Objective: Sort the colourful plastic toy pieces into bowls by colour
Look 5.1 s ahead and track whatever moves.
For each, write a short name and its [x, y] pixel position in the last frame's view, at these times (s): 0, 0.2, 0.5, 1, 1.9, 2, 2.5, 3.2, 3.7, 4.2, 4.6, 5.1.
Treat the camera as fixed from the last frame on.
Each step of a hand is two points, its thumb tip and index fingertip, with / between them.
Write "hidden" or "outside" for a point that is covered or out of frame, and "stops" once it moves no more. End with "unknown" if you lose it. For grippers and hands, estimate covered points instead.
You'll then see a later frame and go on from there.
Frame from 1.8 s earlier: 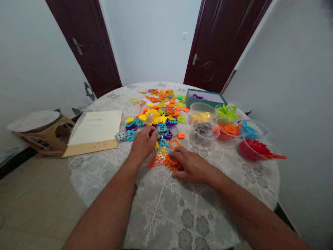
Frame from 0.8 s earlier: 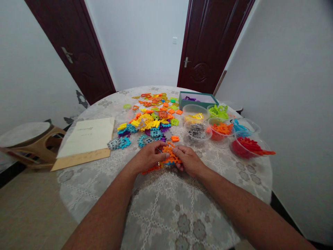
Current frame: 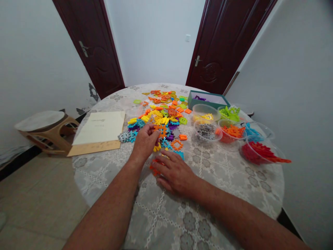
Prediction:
bunch of flat orange toy pieces: [161, 131] [161, 131] [162, 131] [179, 146] [177, 143] [177, 141] [155, 127] [167, 139] [169, 139] [175, 144] [181, 146] [231, 119]
orange square frame piece: [177, 145] [177, 145] [177, 145] hidden hidden hidden [176, 144] [177, 147] [184, 138] [178, 143] [183, 146] [230, 120]
left hand: [160, 131]/[159, 129] [161, 131]/[159, 130] [162, 131]/[159, 129] [176, 145]/[177, 143] [180, 148]/[180, 144] [178, 145]/[176, 141] [157, 129]/[154, 127] [169, 142]/[169, 136] [170, 142]/[169, 135] [175, 150]/[178, 140] [179, 152]/[181, 145] [174, 142]/[175, 140]
right hand: [158, 180]/[152, 167] [156, 180]/[152, 169] [160, 181]/[156, 172] [180, 154]/[178, 143] [180, 155]/[177, 147] [183, 151]/[180, 142] [182, 148]/[178, 146] [182, 151]/[180, 150] [187, 147]/[184, 144] [183, 151]/[182, 139] [181, 150]/[181, 148] [230, 119]/[232, 115]

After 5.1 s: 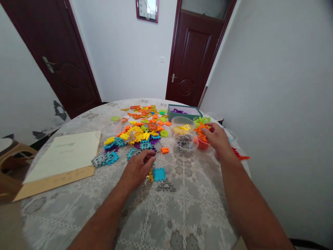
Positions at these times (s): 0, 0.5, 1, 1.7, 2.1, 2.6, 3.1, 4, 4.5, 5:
bunch of flat orange toy pieces: [202, 131] [204, 139] [204, 139] [204, 139] hidden hidden hidden hidden hidden hidden
small orange ridged piece: [165, 151] [165, 151] [165, 151] [168, 156] [201, 132] [208, 138] stops
solid blue square piece: [159, 174] [159, 174] [159, 174] [159, 174] [161, 172] [161, 174] [164, 170] [126, 150] [114, 150] [119, 151]
small purple ridged piece: hidden hidden hidden hidden hidden hidden hidden hidden [151, 142] [161, 149]
left hand: [155, 158]/[157, 156] [149, 154]/[149, 153] [149, 156]/[150, 155] [151, 161]/[153, 157] [158, 177]/[161, 165] [158, 181]/[163, 163] [162, 171]/[161, 155] [133, 147]/[128, 146] [123, 148]/[119, 142] [127, 148]/[124, 142]
right hand: [203, 129]/[204, 126] [209, 131]/[207, 127] [172, 163]/[162, 151] [168, 161]/[165, 154] [201, 135]/[201, 129] [210, 137]/[208, 133] [167, 175]/[159, 174] [161, 157]/[156, 148] [146, 146]/[152, 138] [160, 160]/[158, 152]

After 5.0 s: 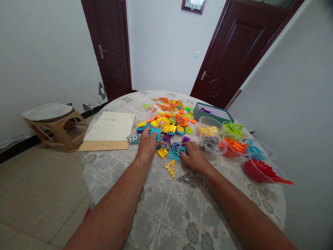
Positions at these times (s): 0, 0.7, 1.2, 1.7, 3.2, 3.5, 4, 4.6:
solid blue square piece: [155, 133] [170, 141] [176, 148] [161, 134] [182, 150] [226, 135] [267, 144] [263, 148]
blue lattice square piece: [177, 149] [184, 149] [178, 153] [163, 135] [185, 150] [228, 135] [267, 144] hidden
left hand: [158, 133]/[156, 127] [171, 143]/[172, 135] [180, 152]/[181, 143] [163, 137]/[161, 130] [190, 155]/[187, 140] [186, 145]/[181, 139] [178, 140]/[173, 139] [172, 138]/[171, 136]
right hand: [183, 152]/[181, 145] [190, 149]/[188, 154] [184, 151]/[183, 151] [181, 155]/[175, 148] [186, 153]/[186, 149] [230, 139]/[230, 136] [266, 147]/[271, 147] [267, 136]/[264, 137]

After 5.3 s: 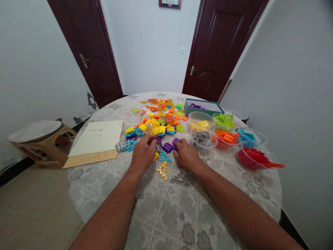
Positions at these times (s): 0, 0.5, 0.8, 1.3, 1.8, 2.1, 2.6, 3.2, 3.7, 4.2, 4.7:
small purple ridged piece: [175, 142] [176, 143] [167, 146] [160, 143] [160, 143] [165, 147] [166, 148] [160, 144] [164, 144] [165, 145] [173, 147]
small purple ridged piece: hidden hidden hidden [175, 144] [174, 152] [171, 155] [169, 154] [161, 145] [165, 146] [167, 147] [174, 149]
small purple ridged piece: [167, 148] [167, 148] [167, 148] [167, 148] [167, 148] [167, 149] [168, 150] [169, 151] [169, 146] [168, 148] [174, 153]
left hand: [156, 140]/[158, 139] [165, 147]/[166, 142] [166, 145]/[166, 144] [160, 142]/[158, 142] [161, 141]/[161, 141] [169, 149]/[170, 147] [168, 152]/[169, 144] [158, 141]/[158, 137] [161, 142]/[161, 136] [166, 146]/[167, 138] [172, 151]/[176, 139]
right hand: [175, 151]/[175, 145] [177, 146]/[174, 145] [174, 145]/[169, 144] [177, 147]/[174, 142] [176, 144]/[171, 145] [171, 147]/[172, 146] [173, 146]/[170, 146] [168, 154]/[166, 150] [171, 152]/[169, 143] [171, 148]/[172, 139] [171, 144]/[171, 140]

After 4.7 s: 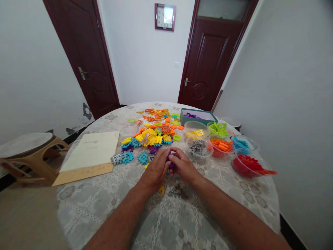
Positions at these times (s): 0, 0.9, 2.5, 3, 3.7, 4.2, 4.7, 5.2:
dark purple toothed piece: hidden hidden [164, 160] [165, 162] [171, 159] [172, 155] [152, 152] [149, 154]
small yellow ridged piece: hidden hidden hidden [152, 169] [155, 171] [161, 173] stops
left hand: [169, 163]/[173, 150] [169, 163]/[170, 150] [151, 151]/[154, 148] [146, 151]/[150, 148] [155, 159]/[156, 155] [161, 159]/[165, 155] [152, 154]/[153, 148] [148, 151]/[146, 149]
right hand: [169, 155]/[168, 151] [168, 158]/[169, 156] [203, 111]/[202, 108] [173, 163]/[167, 159] [173, 166]/[170, 155] [174, 162]/[173, 151] [169, 172]/[164, 163] [173, 173]/[164, 165]

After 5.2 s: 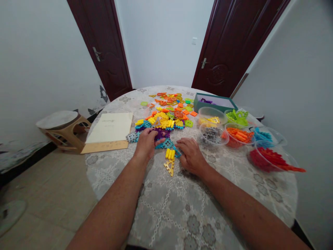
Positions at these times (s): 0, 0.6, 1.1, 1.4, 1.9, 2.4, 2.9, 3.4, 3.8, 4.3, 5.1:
dark purple toothed piece: [160, 135] [164, 138] [168, 140] [169, 140] [167, 138] [166, 140] [165, 136] [168, 135] [166, 135] [166, 135] [163, 133]
small yellow ridged piece: [170, 154] [179, 145] [181, 143] [180, 142] [182, 138] [194, 130] [215, 112] [213, 119] stops
grey toothed toy pieces: [188, 149] [188, 149] [188, 149] [188, 149] [188, 149] [188, 149] [188, 149] [188, 149] [186, 149] [187, 149] [215, 133]
left hand: [159, 132]/[157, 130] [166, 142]/[167, 133] [173, 143]/[172, 136] [172, 142]/[173, 136] [170, 137]/[170, 134] [170, 138]/[170, 136] [167, 141]/[166, 133] [168, 137]/[169, 135] [167, 137]/[166, 133] [167, 137]/[166, 134] [162, 133]/[161, 129]
right hand: [182, 155]/[174, 147] [182, 146]/[178, 147] [184, 144]/[183, 145] [184, 145]/[183, 144] [185, 143]/[184, 141] [198, 133]/[196, 131] [217, 115]/[217, 114] [192, 139]/[189, 137] [187, 153]/[183, 146] [188, 155]/[189, 150] [218, 138]/[217, 125]

